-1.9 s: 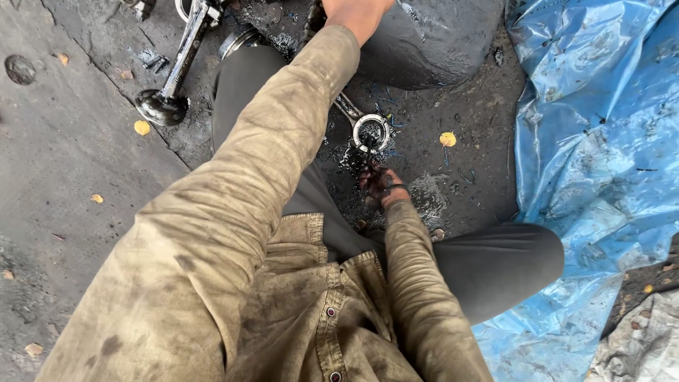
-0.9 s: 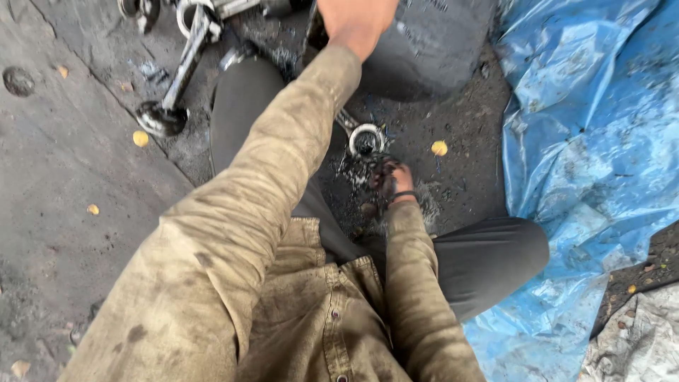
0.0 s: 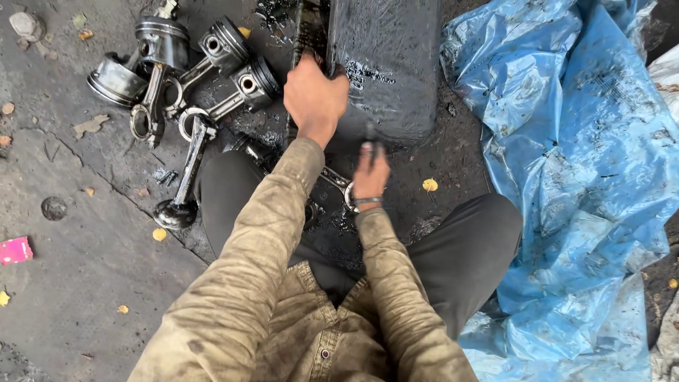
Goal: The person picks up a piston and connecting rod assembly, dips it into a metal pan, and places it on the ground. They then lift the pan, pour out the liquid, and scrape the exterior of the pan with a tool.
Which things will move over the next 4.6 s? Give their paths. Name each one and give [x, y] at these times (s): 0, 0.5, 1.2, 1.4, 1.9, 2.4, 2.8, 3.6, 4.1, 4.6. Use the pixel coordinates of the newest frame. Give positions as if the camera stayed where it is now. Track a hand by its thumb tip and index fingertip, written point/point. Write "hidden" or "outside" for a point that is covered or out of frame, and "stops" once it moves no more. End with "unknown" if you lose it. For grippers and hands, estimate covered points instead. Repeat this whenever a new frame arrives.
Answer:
dark metal oil pan: [377, 55] [381, 63] [384, 55] [383, 56] [384, 53] [388, 50] [388, 48] [390, 48] [382, 45] [380, 52]
small metal scraper tool: [371, 141] [339, 141] [406, 134] [353, 131] [370, 127] [361, 137] [390, 146] [432, 149] [444, 152] [384, 124]
left hand: [337, 76]/[320, 70] [338, 70]/[319, 69] [336, 68]/[320, 66] [338, 68]/[321, 63] [335, 67]/[319, 61] [338, 67]/[322, 60] [340, 64]/[319, 57] [340, 61]/[325, 49] [338, 60]/[306, 47] [324, 59]/[303, 50]
right hand: [371, 142]/[377, 139] [342, 140]/[346, 144] [405, 134]/[404, 143] [355, 138]/[357, 141] [367, 133]/[370, 144] [359, 138]/[362, 147] [391, 148]/[386, 159] [428, 153]/[410, 160] [435, 150]/[421, 165] [383, 117]/[379, 148]

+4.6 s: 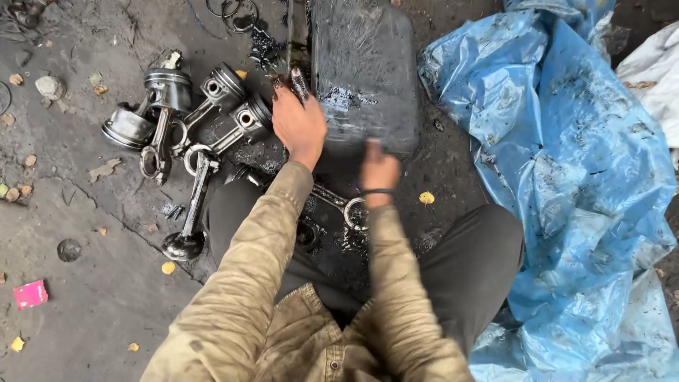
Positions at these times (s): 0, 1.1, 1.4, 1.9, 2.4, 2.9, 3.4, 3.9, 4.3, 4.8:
small metal scraper tool: [373, 146] [381, 173] [371, 173] [347, 181] [353, 171] [365, 171] [370, 176] [419, 195] [408, 173] [416, 152]
right hand: [371, 140]/[372, 170] [382, 169]/[383, 176] [375, 174]/[374, 175] [341, 182]/[347, 182] [351, 174]/[359, 171] [358, 169]/[369, 172] [367, 173]/[376, 171] [419, 176]/[417, 177] [404, 172]/[396, 175] [407, 138]/[417, 151]

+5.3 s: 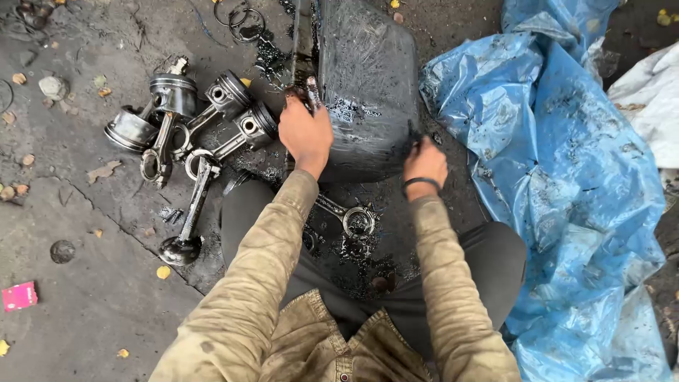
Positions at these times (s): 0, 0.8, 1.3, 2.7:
small metal scraper tool: [414, 140] [433, 157] [351, 154] [357, 136]
right hand: [407, 146]/[410, 145] [428, 162]/[435, 153] [359, 161]/[359, 157] [366, 146]/[368, 138]

